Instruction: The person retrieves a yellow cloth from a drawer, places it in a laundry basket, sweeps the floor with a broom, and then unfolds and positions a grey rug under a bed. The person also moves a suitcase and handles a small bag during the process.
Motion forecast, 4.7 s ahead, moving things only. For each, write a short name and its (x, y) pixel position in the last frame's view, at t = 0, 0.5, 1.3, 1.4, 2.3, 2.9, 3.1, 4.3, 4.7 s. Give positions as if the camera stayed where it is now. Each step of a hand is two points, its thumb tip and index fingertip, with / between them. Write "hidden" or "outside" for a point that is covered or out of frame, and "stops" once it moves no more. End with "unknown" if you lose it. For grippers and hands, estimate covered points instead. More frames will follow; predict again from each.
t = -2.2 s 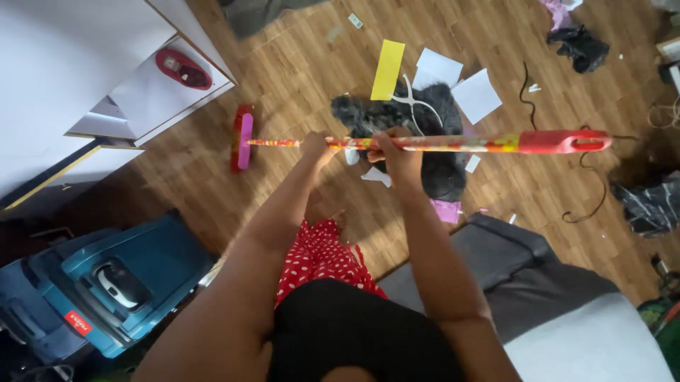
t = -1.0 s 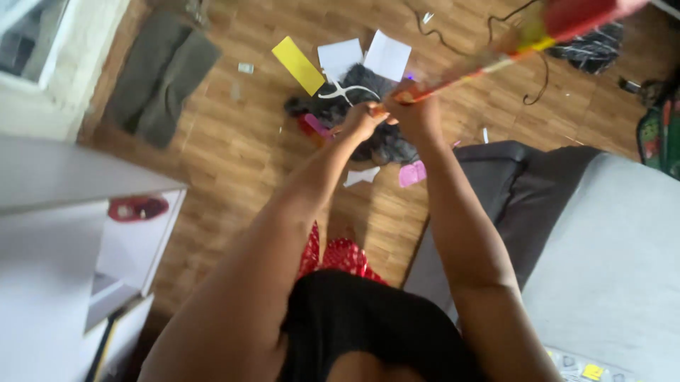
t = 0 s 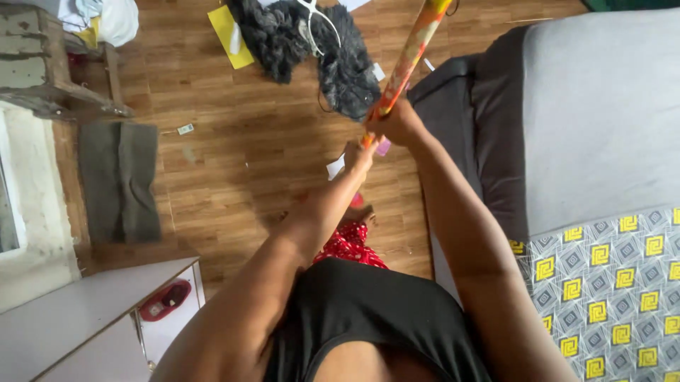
broom with pink head and floral handle: (370, 138) (456, 87) (438, 23) (432, 8) (360, 25) (307, 171) (273, 124) (114, 199) (72, 191)
shaggy grey rug: (308, 48) (325, 50) (308, 24) (305, 16) outside stops
flat dark grey cloth mat: (119, 180) (119, 180) (119, 180) (119, 180) (119, 180) (119, 180) (119, 180) (119, 180) (16, 223)
white plastic hanger: (313, 13) (335, 16) outside outside outside stops
white paper sheet: (276, 50) (296, 4) outside outside outside stops
white paper sheet: (356, 3) (356, 3) outside outside outside stops
torn white paper scrap: (337, 167) (347, 93) (324, 64) (318, 55) outside stops
pink plastic wrapper: (382, 146) (384, 101) (386, 28) (377, 15) outside stops
left hand: (382, 142)/(381, 139) (452, 90)/(437, 94) (431, 40)/(426, 34) (425, 27)/(421, 21) (360, 28)/(353, 30) (305, 173)/(293, 181) (276, 125)/(270, 127) (138, 188)/(133, 189) (103, 178)/(91, 185)
right hand: (370, 129)/(372, 124) (486, 74)/(488, 75) (459, 8)/(458, 3) outside outside (306, 153)/(307, 152) (266, 111)/(272, 108) (92, 197)/(78, 200) (41, 190)/(20, 197)

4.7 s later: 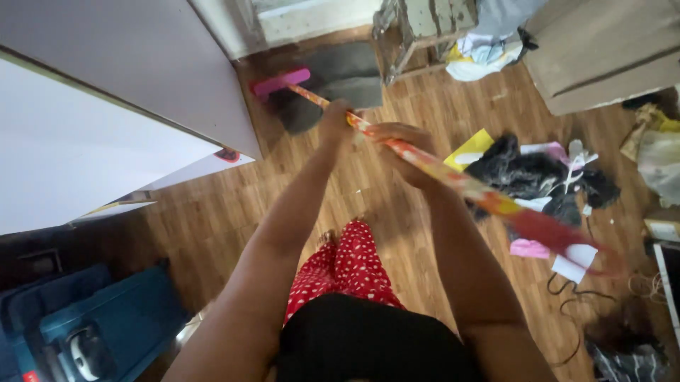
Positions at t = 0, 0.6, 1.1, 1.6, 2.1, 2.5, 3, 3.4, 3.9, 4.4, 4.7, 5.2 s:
broom with pink head and floral handle: (357, 123) (375, 120) (378, 103) (373, 99) (439, 132) (419, 115) (392, 84) (380, 67) (412, 91) (493, 144) (475, 183) (482, 219)
flat dark grey cloth mat: (324, 85) (338, 81) (344, 98) (354, 83) (398, 98) (415, 154) stops
left hand: (357, 117)/(350, 109) (373, 124)/(369, 120) (372, 106)/(372, 96) (353, 118)/(332, 80) (436, 140)/(427, 139) (405, 125)/(399, 122) (385, 95)/(381, 96) (381, 74)/(376, 73) (407, 104)/(402, 102) (488, 158)/(478, 158) (469, 193)/(453, 187) (464, 225)/(454, 222)
right hand: (380, 146)/(374, 136) (390, 121)/(387, 119) (398, 115)/(396, 104) (389, 95)/(392, 95) (468, 119)/(473, 120) (476, 111)/(472, 102) (419, 78)/(417, 67) (401, 79)/(402, 69) (431, 103)/(436, 96) (557, 162)/(558, 155) (561, 200)/(553, 200) (543, 227)/(539, 223)

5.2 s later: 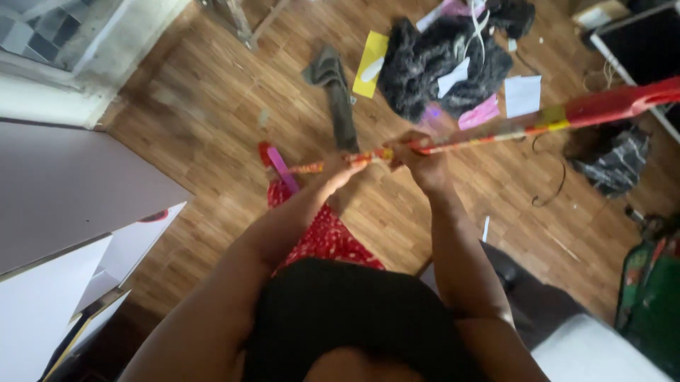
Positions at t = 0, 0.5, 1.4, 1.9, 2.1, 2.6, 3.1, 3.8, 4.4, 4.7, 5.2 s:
broom with pink head and floral handle: (363, 158) (399, 125) (352, 93) (384, 32) (406, 16) (405, 69) (416, 74) (419, 75) (388, 105) (379, 69) (290, 21)
flat dark grey cloth mat: (335, 95) (337, 76) outside outside outside (391, 27) stops
crumpled white tissue: (373, 70) (373, 70) (373, 70) (373, 70) outside (401, 6) stops
left hand: (366, 164)/(359, 165) (407, 116)/(399, 119) (360, 61)/(346, 64) outside outside (432, 32)/(415, 37) (445, 46)/(436, 51) (452, 51)/(452, 50) (363, 136)/(361, 117) (333, 145)/(331, 128) (217, 122)/(233, 111)
right hand: (396, 148)/(392, 146) (431, 109)/(431, 105) (395, 10)/(390, 18) outside outside outside outside outside (410, 90)/(415, 85) (382, 76)/(394, 74) (233, 17)/(244, 13)

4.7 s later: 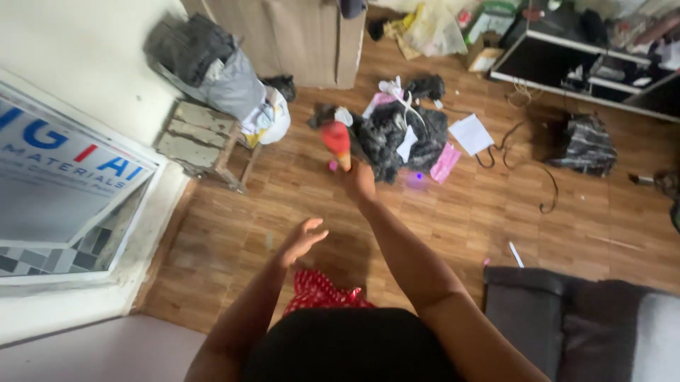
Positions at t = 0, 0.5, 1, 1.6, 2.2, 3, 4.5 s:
broom with pink head and floral handle: (344, 161) (259, 159) (190, 157) (118, 123) (158, 188) stops
left hand: (326, 231)/(320, 219) (229, 251)/(239, 237) (156, 257)/(156, 253) (135, 212)/(134, 213) (158, 218)/(160, 216) (266, 222)/(270, 214) (380, 141)/(376, 135)
right hand: (334, 166)/(344, 161) (220, 173)/(226, 168) (114, 168)/(118, 165) (42, 102)/(48, 100) (181, 176)/(181, 164) (314, 224)/(323, 218) (395, 145)/(393, 140)

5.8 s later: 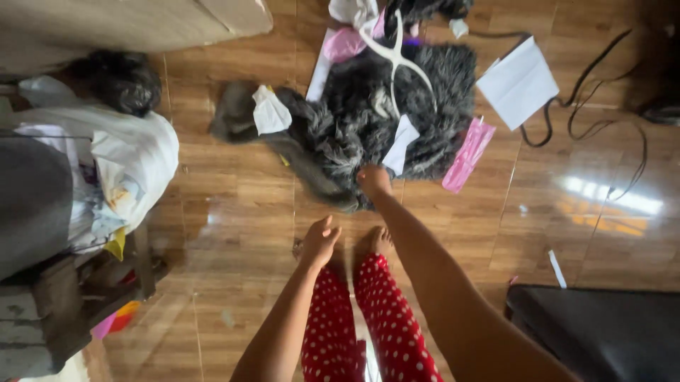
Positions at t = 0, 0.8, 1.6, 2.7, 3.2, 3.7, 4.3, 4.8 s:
shaggy grey rug: (380, 119) (383, 127) (508, 249) (605, 311) (617, 372) (621, 232) (557, 237) (579, 209)
left hand: (339, 227)/(328, 214) (338, 240)/(327, 226) (366, 299)/(332, 253) outside unknown
right hand: (358, 177)/(360, 176) (370, 171)/(382, 162) outside outside outside outside outside outside

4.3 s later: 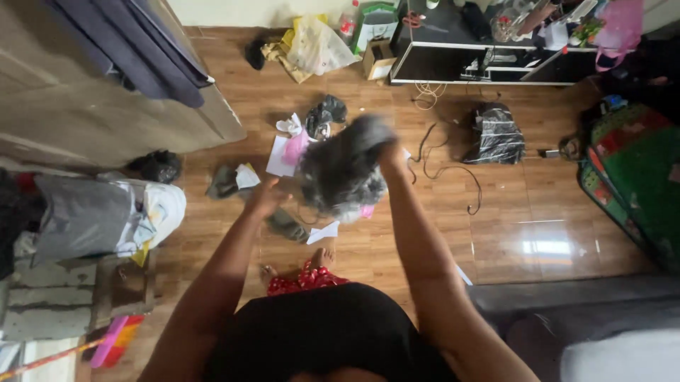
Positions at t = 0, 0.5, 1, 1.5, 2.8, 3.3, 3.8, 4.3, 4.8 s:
shaggy grey rug: (345, 168) (352, 158) (342, 156) (320, 140) (318, 173) (321, 189) (308, 171) (314, 170) (329, 172)
left hand: (295, 198)/(280, 179) (300, 203)/(289, 182) (329, 216)/(312, 186) (315, 142)/(321, 136) (265, 149)/(265, 142) (325, 158)/(310, 148) (275, 123)/(270, 113) (291, 142)/(279, 138) (302, 146)/(290, 142)
right hand: (392, 135)/(387, 127) (396, 134)/(392, 128) (372, 125)/(370, 113) (359, 155)/(366, 134) (373, 157)/(367, 144) (344, 145)/(342, 124) (376, 169)/(376, 164) (408, 160)/(406, 152) (405, 161)/(407, 151)

